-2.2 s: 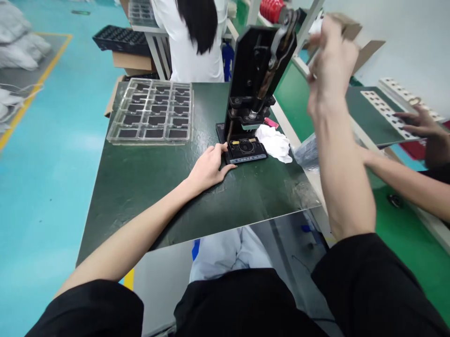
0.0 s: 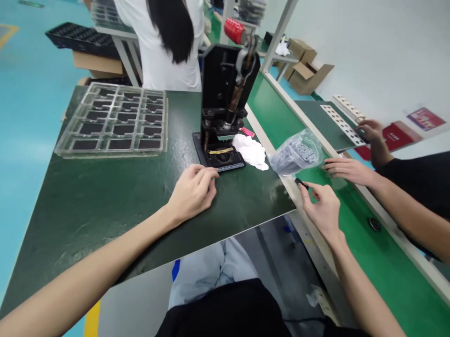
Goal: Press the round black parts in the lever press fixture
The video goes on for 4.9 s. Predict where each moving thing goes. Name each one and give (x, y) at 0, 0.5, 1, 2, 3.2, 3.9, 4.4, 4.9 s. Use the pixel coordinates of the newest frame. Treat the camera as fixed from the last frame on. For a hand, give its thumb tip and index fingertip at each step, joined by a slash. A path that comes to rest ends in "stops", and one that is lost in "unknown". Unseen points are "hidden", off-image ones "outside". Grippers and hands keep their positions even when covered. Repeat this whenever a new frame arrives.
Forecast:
round black part: (301, 183) (225, 192) (225, 204) (235, 201) (232, 203) (228, 201) stops
thin metal pick tool: hidden hidden (233, 151) (251, 180) (244, 191) (239, 195) (239, 196) (247, 182)
left hand: (214, 182)/(219, 178) (229, 207)/(230, 186) (230, 221)/(233, 196) (238, 215)/(234, 194) (233, 211)/(233, 190) (232, 210)/(232, 186) (235, 211)/(231, 182) (229, 208)/(234, 183)
right hand: (297, 185)/(296, 184) (245, 179)/(235, 179) (224, 144)/(225, 158) (244, 182)/(245, 192) (237, 192)/(236, 196) (237, 198)/(234, 200) (234, 197)/(234, 201) (249, 185)/(241, 170)

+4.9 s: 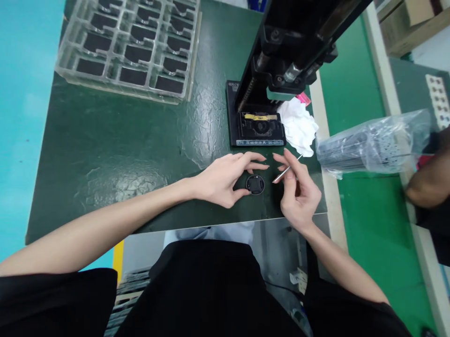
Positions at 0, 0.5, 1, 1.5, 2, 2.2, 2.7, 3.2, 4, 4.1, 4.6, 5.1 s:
round black part: (255, 184) (255, 185) (254, 185) (255, 185) (255, 184) (255, 185) (260, 126) (265, 125) (261, 127) stops
thin metal pick tool: (287, 169) (275, 178) (275, 172) (273, 175) (274, 172) (299, 163) (295, 161) (298, 163) hidden hidden hidden hidden
left hand: (251, 192)/(268, 165) (253, 198)/(260, 163) (252, 196)/(258, 166) (252, 195)/(259, 168) (252, 195)/(254, 170) (253, 197)/(255, 170) (263, 136)/(250, 115) (261, 140)/(253, 113) (254, 143)/(240, 118) (255, 143)/(241, 119) (253, 143)/(239, 121) (252, 142)/(239, 123)
right hand: (286, 175)/(284, 152) (269, 178)/(279, 180) (271, 172)/(272, 178) (268, 177)/(267, 179) (270, 171)/(272, 179) (298, 160)/(292, 167) (298, 156)/(283, 158) (300, 158)/(285, 162) unknown

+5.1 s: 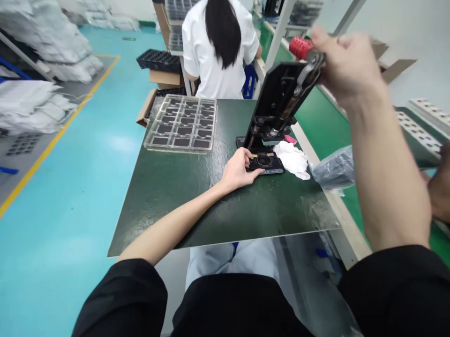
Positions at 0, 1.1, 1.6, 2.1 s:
round black part: (264, 161) (279, 168) (430, 183) (424, 177)
right hand: (320, 31)/(326, 63) (277, 173)/(286, 165) (415, 185)/(437, 185) (411, 170)/(417, 175)

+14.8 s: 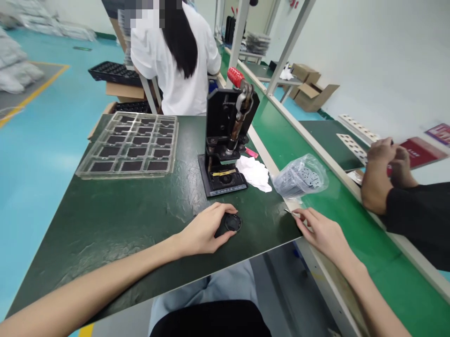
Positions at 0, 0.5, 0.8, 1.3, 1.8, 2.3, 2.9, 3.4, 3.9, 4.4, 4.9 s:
round black part: (232, 222) (230, 226) (228, 228) stops
thin metal pick tool: (292, 213) (308, 216) (311, 228) (257, 190) (236, 174) (232, 174) (229, 174) (242, 215) (242, 219) (241, 222) (259, 210)
left hand: (232, 232)/(236, 214) (231, 235)/(233, 218) (235, 242)/(232, 218) (235, 242)/(230, 221) (237, 247)/(230, 221) (236, 244)/(231, 221) (229, 242)/(233, 220) stops
right hand: (296, 217)/(294, 215) (309, 219)/(310, 222) (312, 230)/(315, 232) (255, 189)/(257, 194) (231, 170)/(234, 174) (228, 171)/(231, 175) (224, 173)/(228, 179) (239, 217)/(242, 223) (238, 223)/(240, 228) (236, 224)/(240, 231) (249, 212)/(250, 218)

